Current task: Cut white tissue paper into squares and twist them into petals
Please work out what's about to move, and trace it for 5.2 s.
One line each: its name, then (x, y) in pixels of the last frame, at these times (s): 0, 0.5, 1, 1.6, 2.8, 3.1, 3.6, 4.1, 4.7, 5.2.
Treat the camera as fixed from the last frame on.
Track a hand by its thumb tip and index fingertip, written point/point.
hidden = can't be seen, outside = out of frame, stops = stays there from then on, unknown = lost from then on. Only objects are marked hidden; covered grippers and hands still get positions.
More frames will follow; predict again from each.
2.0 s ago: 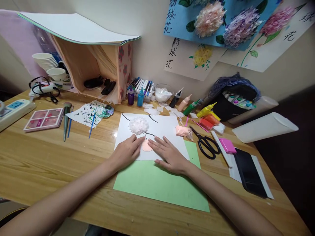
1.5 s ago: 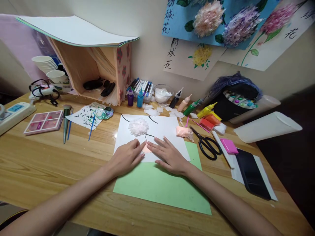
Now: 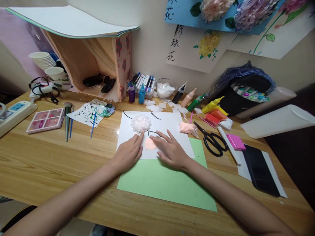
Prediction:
left hand: (142, 146)/(145, 132) (144, 147)/(149, 138) (143, 147)/(148, 138) (145, 155)/(148, 143) (149, 163)/(154, 150) (146, 154)/(146, 139) (148, 156)/(147, 142) (148, 155)/(143, 135) stops
right hand: (158, 154)/(150, 139) (158, 151)/(153, 139) (162, 150)/(156, 143) (163, 153)/(158, 153) (163, 153)/(154, 145) (160, 155)/(152, 146) (159, 156)/(150, 148) (155, 161)/(147, 144) (155, 161)/(144, 149) (158, 163)/(146, 151)

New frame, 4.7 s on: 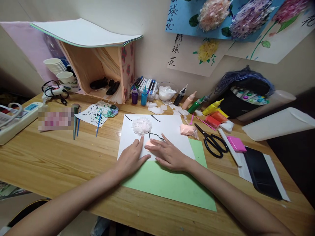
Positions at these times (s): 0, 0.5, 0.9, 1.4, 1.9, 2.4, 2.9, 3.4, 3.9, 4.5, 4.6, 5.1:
peach clay in clear wrapper: (188, 130) (188, 130) (188, 130) (188, 130) (188, 130) (187, 130) (188, 128) (194, 131) (192, 137) (190, 137) stops
left hand: (149, 154)/(145, 136) (149, 154)/(145, 137) (150, 154)/(145, 136) (149, 155)/(146, 137) (152, 160)/(156, 145) (151, 161)/(159, 144) (190, 136)/(190, 123) (209, 134)/(203, 135) (214, 140)/(205, 143) (210, 138)/(203, 144) (210, 138)/(202, 145) (202, 131)/(197, 140)
right hand: (156, 160)/(146, 148) (159, 162)/(148, 150) (162, 157)/(151, 146) (160, 158)/(151, 145) (177, 144)/(173, 132) (203, 133)/(205, 134) (196, 133)/(196, 136) (206, 135)/(205, 131) (207, 140)/(205, 139) (206, 140)/(203, 136) (205, 141)/(201, 139) (203, 139)/(202, 140)

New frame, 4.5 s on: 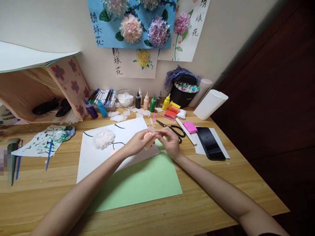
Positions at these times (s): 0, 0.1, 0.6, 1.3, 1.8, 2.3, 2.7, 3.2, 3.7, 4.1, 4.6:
peach clay in clear wrapper: (150, 136) (150, 137) (151, 138) (149, 140) (150, 143) (151, 144) (151, 145) (162, 121) stops
left hand: (156, 133)/(156, 140) (156, 133)/(156, 141) (151, 129)/(152, 138) (153, 129)/(150, 135) (154, 132)/(155, 138) (153, 137)/(152, 141) (154, 135)/(154, 142) (98, 138)/(105, 144) (111, 181)/(119, 158) (115, 186)/(121, 156) unknown
right hand: (157, 136)/(155, 133) (156, 137)/(155, 136) (155, 135)/(156, 136) (157, 135)/(157, 142) (157, 137)/(157, 141) (155, 140)/(155, 144) (154, 141)/(155, 145) (171, 116)/(173, 117) (128, 154)/(119, 152) (130, 153)/(120, 150) (129, 152)/(121, 150)

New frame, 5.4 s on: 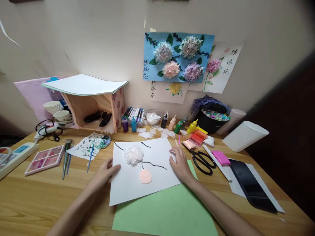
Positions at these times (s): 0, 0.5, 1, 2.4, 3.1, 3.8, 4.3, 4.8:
white paper with flower and branch artwork: (144, 167) (124, 159) (96, 111) (137, 85) stops
folded stack of white tissue paper: (217, 163) (217, 163) (217, 163) (217, 163) (212, 150) (205, 146) (207, 151) (205, 153)
left hand: (121, 164)/(119, 159) (87, 163)/(90, 158) unknown
right hand: (172, 156)/(170, 152) (171, 149)/(162, 152) (142, 111)/(139, 111) (245, 180)/(239, 176) (214, 158)/(211, 152) (206, 152)/(207, 149) (197, 152)/(200, 146) (197, 149)/(193, 149)

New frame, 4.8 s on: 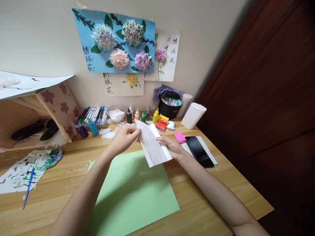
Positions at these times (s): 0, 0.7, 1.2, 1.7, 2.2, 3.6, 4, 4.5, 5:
folded stack of white tissue paper: (154, 143) (150, 137) (156, 138) (176, 130) (161, 148) (175, 143) stops
creased white tissue sheet: hidden hidden hidden hidden hidden (132, 132) (146, 134) (145, 133) (143, 134)
left hand: (140, 131)/(137, 142) (128, 127)/(117, 136) (137, 131)/(129, 141) unknown
right hand: (155, 139)/(152, 140) (166, 124)/(162, 126) (170, 122)/(167, 126) (172, 121)/(170, 126) (157, 136)/(154, 132) (154, 133)/(146, 135) (153, 133)/(153, 130) (154, 136)/(148, 128) (153, 143)/(144, 131)

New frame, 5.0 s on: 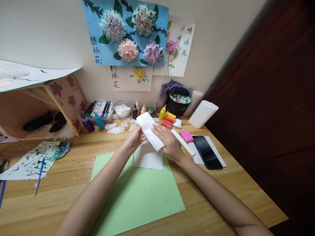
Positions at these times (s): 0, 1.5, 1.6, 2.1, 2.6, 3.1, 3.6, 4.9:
creased white tissue sheet: (150, 131) (150, 132) (150, 132) (150, 131) (156, 139) (157, 147) (156, 142) (152, 129)
left hand: (144, 124)/(150, 123) (145, 125)/(150, 123) (145, 125)/(150, 123) (149, 123)/(153, 123) (160, 134)/(157, 137) (159, 139)/(156, 145) (158, 135)/(156, 141) (161, 137)/(156, 135)
right hand: (160, 140)/(151, 128) (159, 142)/(150, 131) (159, 142)/(149, 131) (160, 143)/(150, 131) (161, 135)/(159, 124) (164, 129)/(163, 131) (160, 135)/(160, 132) (157, 142)/(158, 143)

